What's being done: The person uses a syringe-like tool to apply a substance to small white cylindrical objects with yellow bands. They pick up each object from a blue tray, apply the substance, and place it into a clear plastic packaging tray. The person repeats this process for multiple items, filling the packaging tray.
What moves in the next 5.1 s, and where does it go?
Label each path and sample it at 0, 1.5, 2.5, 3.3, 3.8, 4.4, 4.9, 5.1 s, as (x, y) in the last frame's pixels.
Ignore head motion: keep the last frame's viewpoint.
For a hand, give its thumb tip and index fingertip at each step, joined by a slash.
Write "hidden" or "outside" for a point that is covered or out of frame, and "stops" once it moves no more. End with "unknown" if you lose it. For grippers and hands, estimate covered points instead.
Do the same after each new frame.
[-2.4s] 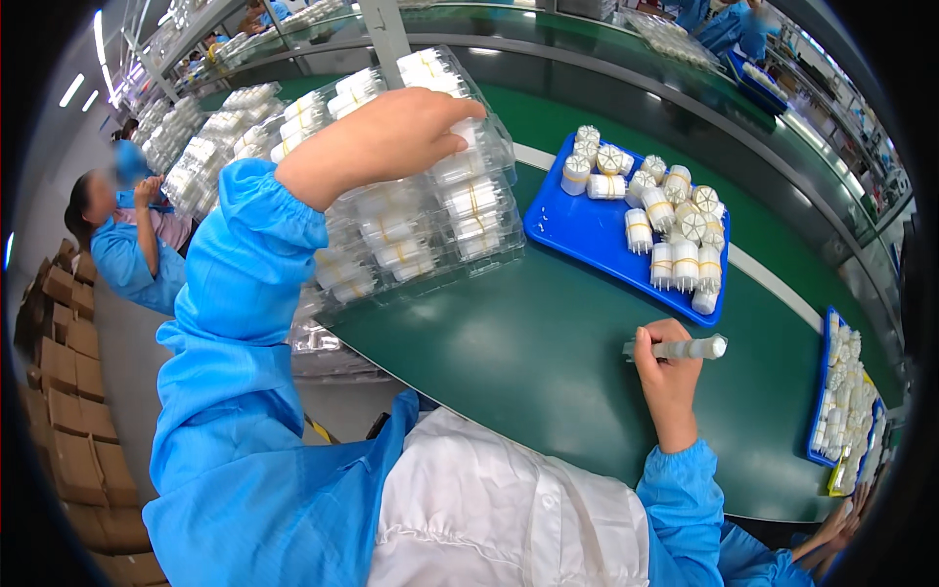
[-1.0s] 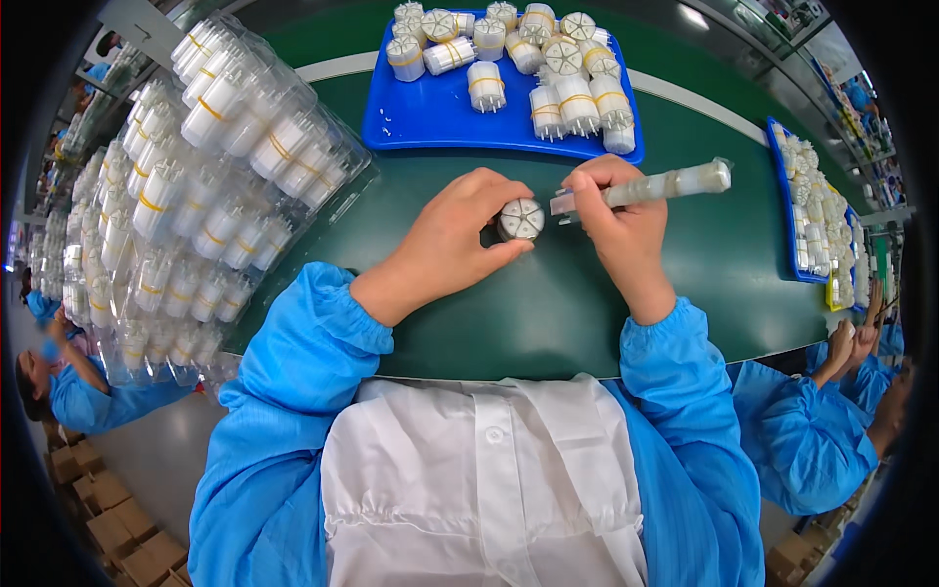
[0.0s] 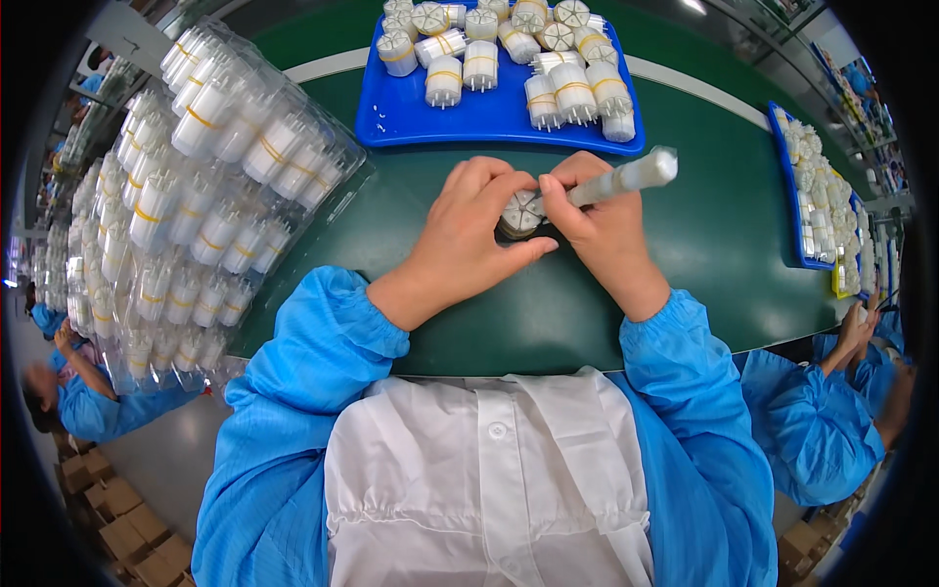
syringe-like hand tool: (609, 183) (616, 184) (627, 178) (634, 187) (643, 180) (633, 178) (642, 171) (626, 173)
white cylinder with yellow band: (522, 213) (523, 213) (408, 188) stops
white cylinder with yellow band: (443, 81) (443, 81) hidden (530, 207) stops
left hand: (525, 229)/(531, 176) (534, 240)/(531, 170) (482, 103)/(469, 77) (541, 233)/(532, 185) (538, 229)/(537, 178) (538, 229)/(545, 171) (531, 228)/(535, 160) (534, 229)/(538, 158)
right hand: (541, 184)/(554, 190) (545, 182)/(555, 189) (564, 170)/(571, 184) (562, 177)/(572, 187) (565, 172)/(573, 184) (564, 171)/(571, 182) (569, 166)/(574, 176) (559, 170)/(567, 179)

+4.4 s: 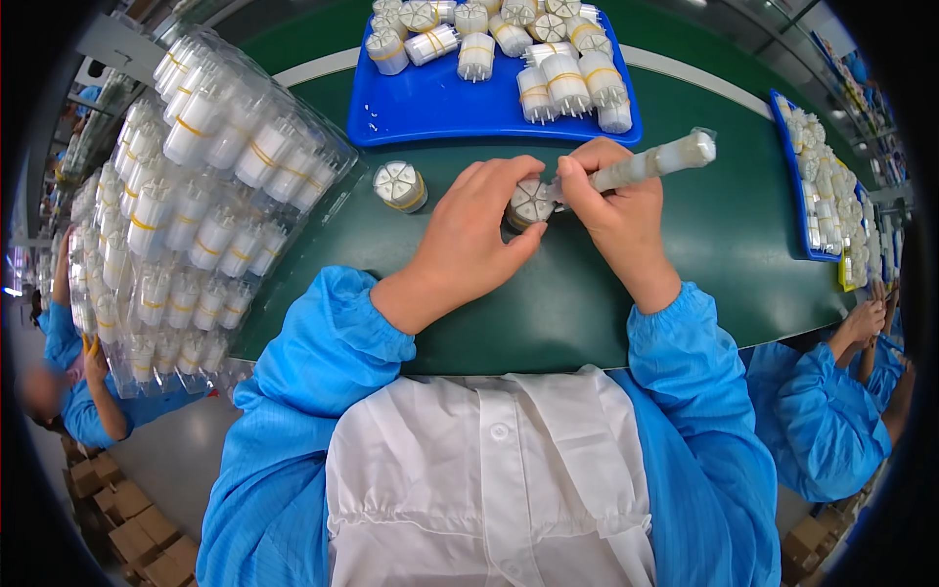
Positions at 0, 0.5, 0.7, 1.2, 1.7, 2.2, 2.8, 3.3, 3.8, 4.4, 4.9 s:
syringe-like hand tool: (631, 170) (641, 162) (624, 166) (629, 165) (652, 170) (626, 173) (618, 189) (614, 188) (621, 189) (650, 139) (633, 165)
stack of filled clear trays: (213, 198) (213, 198) (213, 198) (213, 198) (213, 198) (213, 198) (213, 198) (213, 198) (213, 198) (240, 175) (242, 175)
white cylinder with yellow band: (399, 186) (399, 186) (399, 186) (399, 186) (399, 186) (403, 183) (85, 309) hidden hidden hidden hidden
white cylinder with yellow band: (530, 204) (527, 200) (529, 202) (534, 204) (474, 261) hidden hidden hidden hidden hidden hidden
left hand: (535, 224)/(540, 166) (529, 224)/(530, 155) (532, 225)/(534, 152) (536, 229)/(540, 157) (486, 275)/(470, 224) (429, 201)/(400, 162) (105, 312)/(81, 276) (133, 363)/(105, 306) (122, 350)/(101, 322) (140, 326)/(153, 309) (183, 330)/(176, 313)
right hand: (560, 165)/(568, 176) (564, 159)/(571, 169) (555, 164)/(564, 173) (559, 164)/(568, 173) (582, 159)/(588, 173) (570, 168)/(579, 182) (558, 185)/(567, 195) (558, 186)/(566, 196) (560, 188)/(569, 198) (654, 144)/(645, 115) (635, 152)/(636, 134)

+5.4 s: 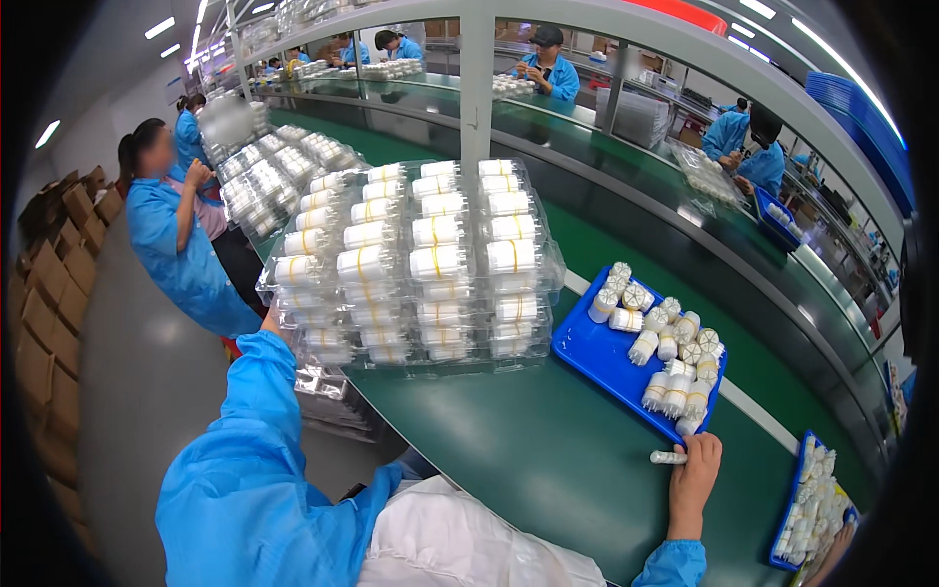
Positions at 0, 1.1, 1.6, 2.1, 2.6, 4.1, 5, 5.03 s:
syringe-like hand tool: (671, 458) (658, 488) (657, 484) (651, 477) (652, 469) (623, 212) (638, 205) (643, 208)
stack of filled clear trays: (415, 264) (456, 266) (496, 250) (529, 228) (541, 229) (528, 216) (544, 199) (542, 196)
left hand: (294, 307)/(301, 298) (336, 271)/(354, 276) (410, 274)/(421, 279) (465, 259)/(474, 269) (469, 275)/(474, 278) (455, 157)/(481, 177) (472, 155)/(498, 171) (469, 154)/(495, 169)
right hand: (679, 449)/(688, 442) (673, 483)/(682, 480) (671, 481)/(680, 481) (664, 483)/(672, 482) (652, 482)/(664, 466) (600, 220)/(596, 224) (622, 213)/(620, 217) (622, 212)/(618, 215)

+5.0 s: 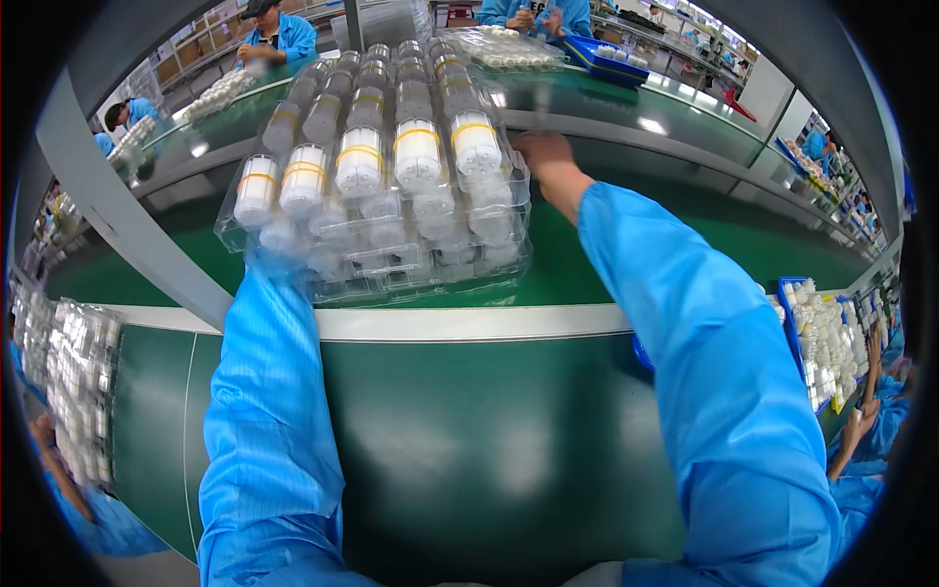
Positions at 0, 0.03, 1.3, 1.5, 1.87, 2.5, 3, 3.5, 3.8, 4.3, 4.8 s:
syringe-like hand tool: (540, 120) (553, 122) (430, 146) (449, 119) (419, 152) (417, 184) (412, 181) (425, 148) (422, 170) (386, 162) hidden
stack of filled clear trays: (381, 169) (375, 168) (380, 105) (384, 91) (358, 99) (351, 98) (353, 95) (352, 93) (336, 101) (361, 87) (352, 77)
left hand: (262, 180)/(311, 176) (256, 182)/(305, 177) (309, 138)/(336, 120) (347, 128)/(364, 125) (344, 133)/(365, 131) (359, 163)/(374, 155) (349, 411)/(358, 378) (355, 407)/(361, 380) (354, 404)/(356, 378) (371, 403)/(366, 375) (379, 418)/(372, 385)
right hand: (523, 141)/(520, 148) (525, 140)/(520, 146) (422, 170)/(440, 168) (435, 145)/(455, 147) (418, 173)/(440, 169) (432, 207)/(421, 197) (418, 208)/(416, 198) (436, 170)/(428, 150) (423, 197)/(422, 181) (408, 163)/(400, 154) (394, 128)/(389, 116)

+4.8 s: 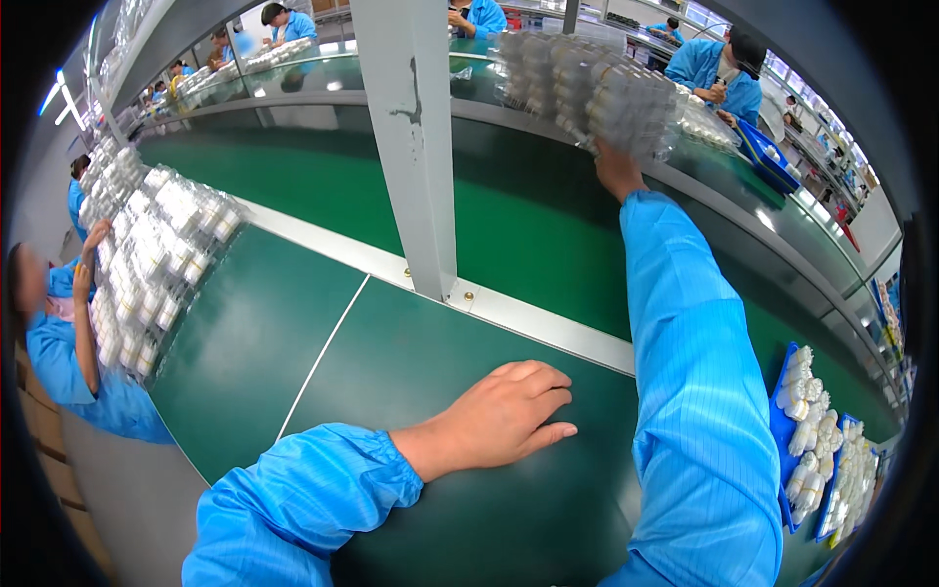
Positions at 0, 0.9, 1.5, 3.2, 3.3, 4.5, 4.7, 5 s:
syringe-like hand tool: hidden hidden (536, 144) (618, 569) (625, 576) (716, 531) (723, 533) (732, 526)
stack of filled clear trays: (590, 92) (558, 84) (542, 79) (416, 41) stops
left hand: (569, 432)/(566, 398) (568, 427)/(567, 394) (572, 430)/(573, 395) (544, 363)/(549, 351) (548, 371)/(552, 360) (351, 512)/(330, 506) (353, 499)/(342, 496) (340, 504)/(338, 503)
right hand: (599, 155)/(595, 141) (595, 158)/(593, 154) (557, 155)/(547, 141) (621, 556)/(626, 548) (628, 558)/(633, 550) (698, 536)/(696, 531) (702, 538)/(700, 533) (706, 534)/(702, 530)

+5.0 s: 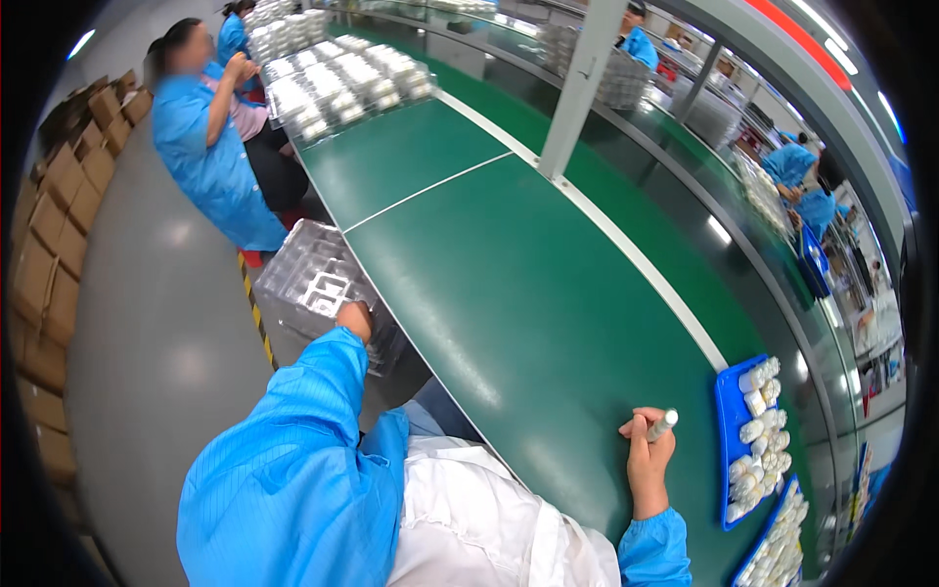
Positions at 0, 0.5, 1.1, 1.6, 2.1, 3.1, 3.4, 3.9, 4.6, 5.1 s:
syringe-like hand tool: (662, 427) (661, 422) (679, 423) (654, 424) (649, 431) (682, 443) (636, 437) (619, 419) (641, 448) (672, 425)
blue plastic tray: (753, 440) (753, 440) (753, 440) (753, 440) (753, 440) (738, 434) (710, 393) (700, 369) (687, 366) (687, 366)
empty clear packaging tray: (323, 279) (318, 275) (314, 284) (266, 111) (499, 225) (489, 229) stops
white cylinder with yellow band: (751, 431) (751, 431) (751, 431) (751, 431) (751, 431) (751, 431) (751, 431) (751, 431) (689, 344) (624, 405)
left hand: (368, 314)/(366, 315) (347, 286)/(345, 284) (345, 275)/(339, 266) (311, 164)/(315, 138) (542, 320)/(551, 277) (578, 370)/(598, 356) (652, 387)/(662, 382) (661, 329)/(664, 327) (683, 368)/(694, 356) (624, 424)/(647, 405)
right hand: (638, 417)/(636, 417) (638, 414)/(635, 413) (651, 414)/(649, 412) (634, 416)/(631, 419) (630, 418)/(628, 420) (700, 444)/(704, 445) (661, 426)/(669, 416) (647, 407)/(652, 395) (609, 449)/(621, 444) (639, 429)/(648, 426)

